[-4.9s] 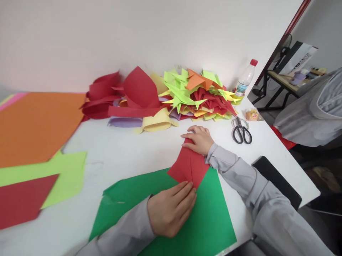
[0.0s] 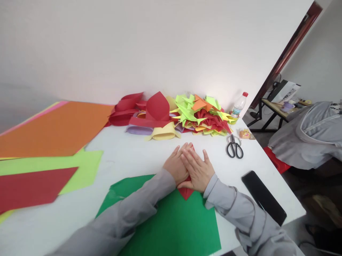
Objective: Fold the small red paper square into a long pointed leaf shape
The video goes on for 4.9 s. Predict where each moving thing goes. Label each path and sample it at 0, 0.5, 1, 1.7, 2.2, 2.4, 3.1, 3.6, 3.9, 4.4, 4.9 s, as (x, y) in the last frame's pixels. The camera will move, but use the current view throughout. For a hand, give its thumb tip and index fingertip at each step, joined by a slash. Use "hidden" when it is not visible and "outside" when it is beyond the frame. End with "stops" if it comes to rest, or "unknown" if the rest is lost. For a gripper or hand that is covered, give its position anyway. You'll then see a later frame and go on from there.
small red folded paper: (187, 183) (186, 189) (183, 180) (181, 182) (183, 182) (182, 183) (178, 177) (178, 174) stops
left hand: (194, 168)/(196, 152) (194, 168)/(195, 153) (186, 162)/(185, 150) (190, 161)/(185, 149) (190, 162)/(187, 152) (189, 159)/(186, 149) (180, 152)/(185, 149) (172, 162)/(157, 162) (178, 169)/(161, 169) (177, 169)/(164, 170) (176, 169)/(166, 173)
right hand: (178, 184)/(181, 156) (179, 181)/(184, 153) (177, 185)/(187, 160) (175, 190)/(184, 161) (175, 191)/(184, 160) (175, 190)/(185, 162) (175, 191)/(183, 158) (176, 189)/(183, 156) (174, 191)/(183, 156) (175, 191)/(181, 158) (175, 190)/(180, 162)

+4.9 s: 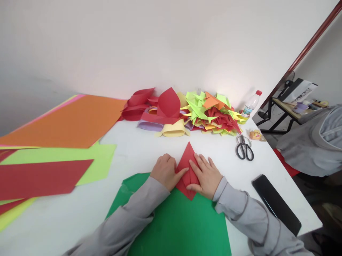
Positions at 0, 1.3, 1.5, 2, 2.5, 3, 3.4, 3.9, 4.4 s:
left hand: (186, 167)/(176, 171) (190, 166)/(188, 164) (188, 164)/(183, 160) (190, 194)/(194, 174) (187, 197)/(193, 175) (185, 169)/(191, 165) (182, 165)/(189, 163) (180, 167)/(190, 161) (178, 169)/(189, 164)
right hand: (185, 189)/(190, 160) (203, 161)/(200, 161) (203, 161)/(202, 162) (202, 165)/(199, 163) (199, 164)/(197, 166) (196, 193)/(190, 188) (188, 187)/(184, 179) (188, 188)/(184, 175) (189, 184)/(185, 171)

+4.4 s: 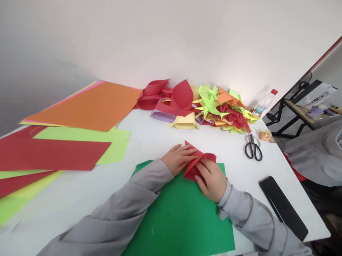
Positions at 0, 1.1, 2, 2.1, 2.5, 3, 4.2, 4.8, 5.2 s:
small red folded paper: (198, 161) (201, 155) (199, 158) (199, 158) (199, 158) (199, 158) (205, 153) stops
left hand: (187, 161)/(197, 158) (187, 170)/(197, 147) (195, 157)/(199, 142) (195, 157)/(200, 141) (195, 155)/(199, 139) (194, 154)/(200, 139) (192, 162)/(191, 151) (191, 166)/(192, 151) (190, 164)/(197, 153)
right hand: (197, 176)/(194, 163) (184, 192)/(192, 161) (185, 181)/(197, 150) (185, 180)/(198, 148) (185, 178)/(197, 148) (188, 175)/(198, 148) (185, 182)/(194, 158) (187, 180)/(194, 158) (188, 180)/(194, 159)

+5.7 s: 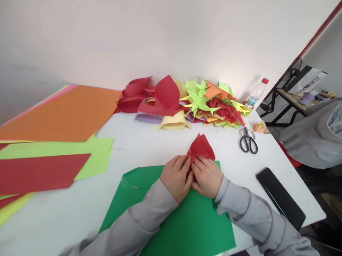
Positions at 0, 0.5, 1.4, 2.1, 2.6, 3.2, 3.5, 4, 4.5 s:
left hand: (191, 170)/(193, 157) (192, 172)/(194, 158) (192, 166)/(193, 158) (188, 159)/(190, 158) (187, 157)/(187, 157) (187, 155)/(188, 157) (190, 156)/(193, 156) stops
right hand: (189, 179)/(189, 162) (191, 183)/(190, 167) (193, 180)/(197, 173) (189, 178)/(192, 169) (187, 181)/(190, 163) stops

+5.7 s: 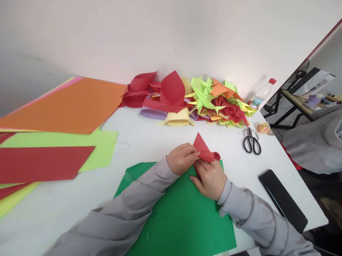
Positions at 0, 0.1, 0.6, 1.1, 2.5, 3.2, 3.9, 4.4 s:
left hand: (197, 155)/(202, 155) (197, 155)/(202, 156) (199, 156)/(203, 156) (200, 155)/(205, 154) (203, 154)/(208, 154) (204, 155)/(210, 154) (207, 156)/(214, 154) (207, 155)/(214, 154)

